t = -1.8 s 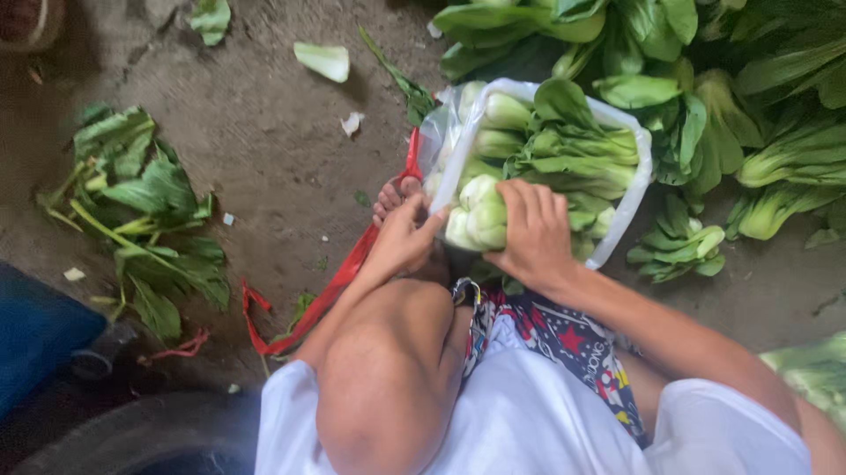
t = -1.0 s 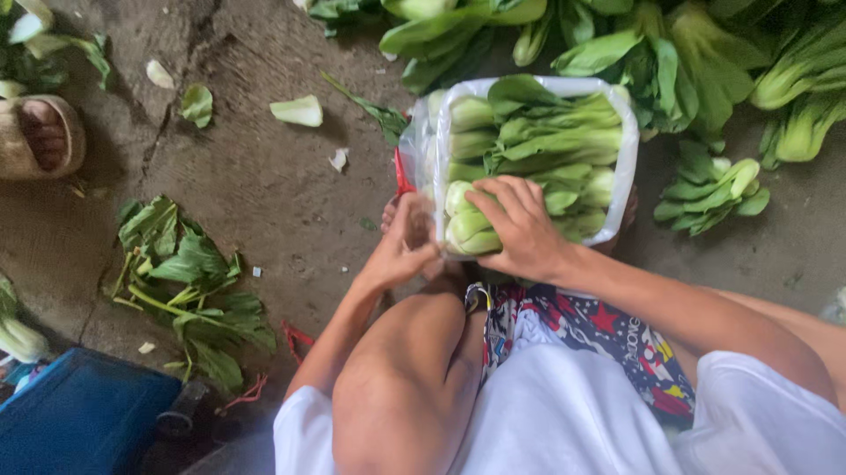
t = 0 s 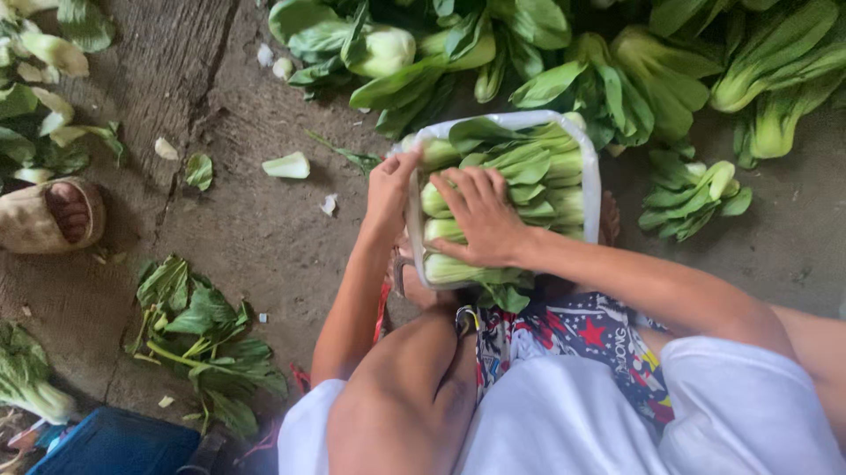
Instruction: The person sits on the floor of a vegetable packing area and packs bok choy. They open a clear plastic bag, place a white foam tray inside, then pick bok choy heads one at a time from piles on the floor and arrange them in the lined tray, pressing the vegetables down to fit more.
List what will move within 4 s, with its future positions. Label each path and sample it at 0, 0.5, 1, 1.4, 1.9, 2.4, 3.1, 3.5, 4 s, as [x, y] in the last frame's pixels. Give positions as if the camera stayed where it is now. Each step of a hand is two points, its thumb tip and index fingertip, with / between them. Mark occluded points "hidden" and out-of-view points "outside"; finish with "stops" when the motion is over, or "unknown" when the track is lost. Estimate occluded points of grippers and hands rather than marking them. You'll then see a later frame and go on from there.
bok choy head: [449, 59] [449, 59] [435, 62] [558, 3] [471, 126] [475, 157] [468, 161] stops
bok choy head: [364, 46] [364, 46] [364, 46] [364, 46] [364, 46] [364, 46] [364, 46] [364, 46] [359, 76]
left hand: [417, 155]/[419, 166] [429, 134]/[414, 141] [477, 184]/[425, 107] [474, 157]/[434, 120] [437, 98]/[446, 122] [443, 126]/[436, 119] [432, 163]/[419, 147] [425, 140]/[418, 138] [366, 105]/[376, 43]
right hand: [437, 243]/[443, 177] [445, 231]/[429, 189] [479, 75]/[483, 19] outside [448, 166]/[448, 114] [471, 169]/[456, 135] [553, 140]/[550, 135] [524, 3]/outside [657, 12]/outside

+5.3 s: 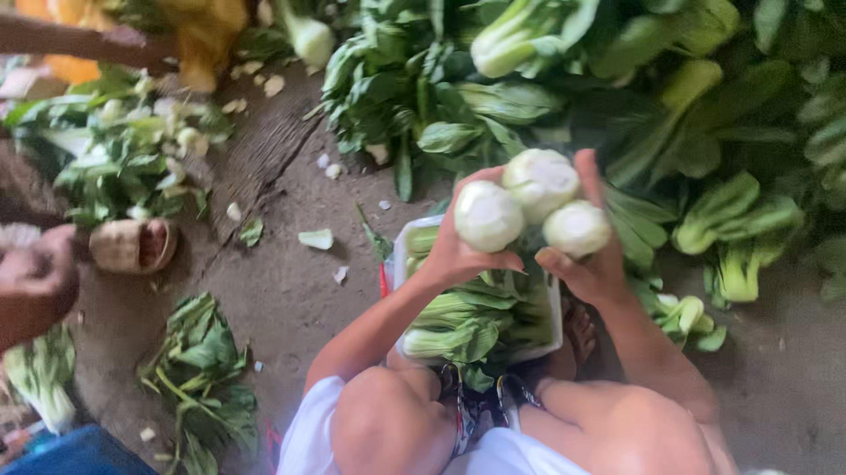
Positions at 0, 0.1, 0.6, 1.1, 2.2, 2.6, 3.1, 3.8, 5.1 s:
clear plastic bag of bok choy: [476, 297] [476, 297] [476, 297] [450, 299] [473, 304] [484, 306] [487, 303] [477, 302] [472, 292]
bok choy head: [486, 215] [491, 226] [594, 290] [524, 354] [540, 344] [534, 327] [534, 327] [534, 327] hidden
bunch of bok choy: [555, 202] [555, 212] [608, 268] [516, 326] [527, 295] [523, 298] [526, 284] [526, 284] hidden
bok choy head: hidden hidden hidden [628, 238] [628, 238] [628, 238] [643, 219] [534, 238] [517, 240]
left hand: [524, 266]/[496, 169] [523, 275]/[491, 179] [556, 341]/[613, 253] [483, 379]/[495, 295] [537, 315]/[513, 268] [533, 299]/[519, 252] [550, 262]/[535, 206] [537, 259]/[520, 210] [531, 368]/[545, 318]
right hand: [542, 263]/[582, 164] [555, 268]/[591, 171] outside/[680, 380] [533, 339]/[543, 337] [549, 311]/[546, 295] [562, 285]/[560, 279] [617, 219]/[653, 202] [539, 249]/[536, 234] [544, 351]/[545, 338]

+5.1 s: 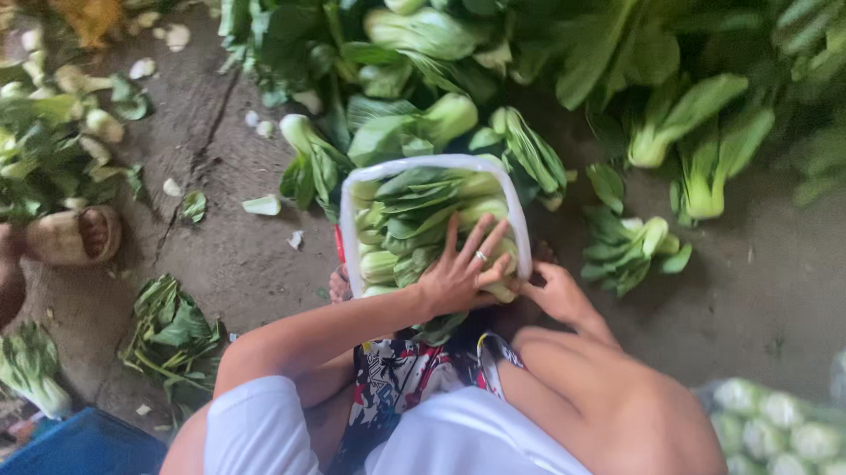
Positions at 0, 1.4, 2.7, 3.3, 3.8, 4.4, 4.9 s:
clear plastic bag of bok choy: [434, 235] [433, 224] [411, 243] stops
small bok choy head: [312, 156] [312, 156] [304, 118] [330, 155] [378, 173] [550, 147] [580, 255]
bok choy head: [420, 128] [420, 128] [403, 104] [388, 93] [375, 108] [482, 85] [573, 137]
left hand: [495, 305]/[505, 254] [381, 275]/[378, 258] [320, 105]/[294, 91] [385, 199]/[352, 66] [403, 211]/[381, 88] [485, 245]/[443, 140] [390, 259]/[367, 237]
right hand: [512, 286]/[513, 274] [505, 261]/[504, 243] [461, 119]/[431, 74] [466, 150]/outside [436, 137]/[457, 53] [503, 165]/[592, 17] [557, 255]/[623, 61]

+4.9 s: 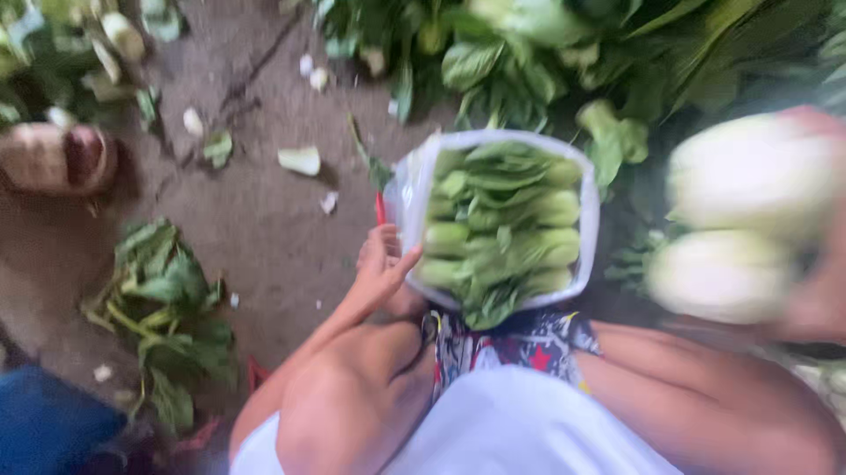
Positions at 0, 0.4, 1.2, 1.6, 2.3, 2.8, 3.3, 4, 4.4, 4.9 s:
clear plastic bag of bok choy: [496, 222] [491, 225] [502, 254] [490, 243] stops
small bok choy head: [720, 277] [443, 280] [461, 322] [479, 305] [479, 305] [479, 305] [479, 305] hidden hidden hidden
bok choy head: [753, 178] [454, 246] [461, 293] [471, 270] stops
bok choy head: hidden hidden hidden hidden [509, 58] outside outside [616, 28] [666, 58] [465, 193]
bok choy head: [611, 142] [611, 142] [611, 142] [611, 142] [592, 148] [729, 87] outside outside outside [463, 150]
left hand: [421, 250]/[396, 224] [420, 282]/[417, 274] [418, 310]/[415, 321] [385, 211]/[375, 239] [467, 64]/[476, 11] [498, 47]/outside [581, 77]/outside [625, 79]/outside [621, 72]/outside [442, 156]/[439, 168]
right hand: [640, 271]/[750, 117] [453, 306]/[455, 215] [439, 340]/[432, 267] [572, 167]/[575, 143] [574, 154]/[592, 106] [743, 71]/[740, 20] outside [649, 20]/outside [589, 134]/outside [466, 223]/[459, 137]

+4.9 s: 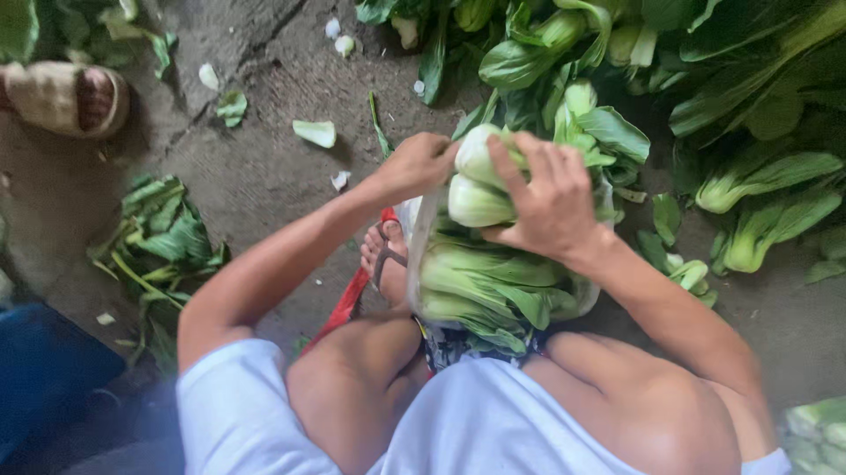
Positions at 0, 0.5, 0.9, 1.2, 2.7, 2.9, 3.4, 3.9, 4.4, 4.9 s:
clear plastic bag of bok choy: [509, 257] [523, 253] [537, 260] [523, 266] [543, 273] [543, 273] [543, 273] [543, 273] [458, 239] [484, 252]
bok choy head: [486, 202] [471, 232] [499, 237] [499, 237] [499, 237] [499, 237] [499, 237] hidden hidden hidden
bok choy head: [492, 156] [495, 192] [524, 202] [524, 202] [524, 202] [524, 202] hidden hidden hidden hidden
bok choy head: hidden hidden [441, 101] [441, 101] [419, 92] [479, 22] [725, 76] [828, 217] [546, 268] [528, 282]
bok choy head: hidden hidden hidden hidden [711, 143] [802, 198] [834, 247] [784, 326] [549, 319] [524, 320]
left hand: [468, 149]/[463, 160] [460, 165]/[450, 165] [458, 172]/[449, 162] [505, 265]/[539, 232] [428, 131]/[432, 70] [490, 89]/outside [680, 165]/[697, 20] [728, 403]/outside [522, 342]/[538, 227] [499, 333]/[524, 253]
right hand: [484, 227]/[490, 137] [459, 260]/[449, 181] [579, 195]/[580, 169] [576, 201]/[581, 195] [712, 169]/[736, 101] [797, 217]/[758, 142] [738, 286]/outside [748, 383]/[805, 293] [549, 285]/[552, 286] [552, 299]/[566, 290]

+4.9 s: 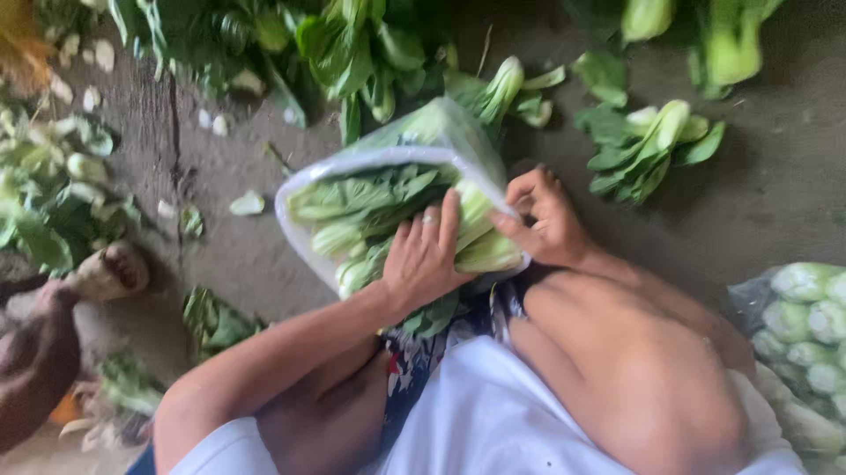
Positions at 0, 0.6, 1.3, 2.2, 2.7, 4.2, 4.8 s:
clear plastic bag of bok choy: [400, 211] [397, 209] [397, 209] [418, 210] [409, 200] [411, 181] [373, 141]
bok choy head: [463, 214] [468, 223] [444, 192] stops
bok choy head: [486, 251] [501, 259] hidden [474, 237] stops
bunch of bok choy: [694, 33] [689, 9] [540, 60] [405, 138] [420, 124] [394, 120] [394, 120]
left hand: [477, 272]/[445, 188] [484, 300]/[463, 207] [528, 209]/[605, 172] [454, 179]/[378, 106] [456, 161]/[392, 82] [309, 125]/[253, 102] [322, 210]/[330, 193]
right hand: [496, 218]/[508, 200] [620, 63]/[668, 27] [604, 144]/[616, 68] [452, 120]/[459, 109] [446, 48]/[459, 49] [525, 164]/[535, 131] [497, 45]/[523, 62]

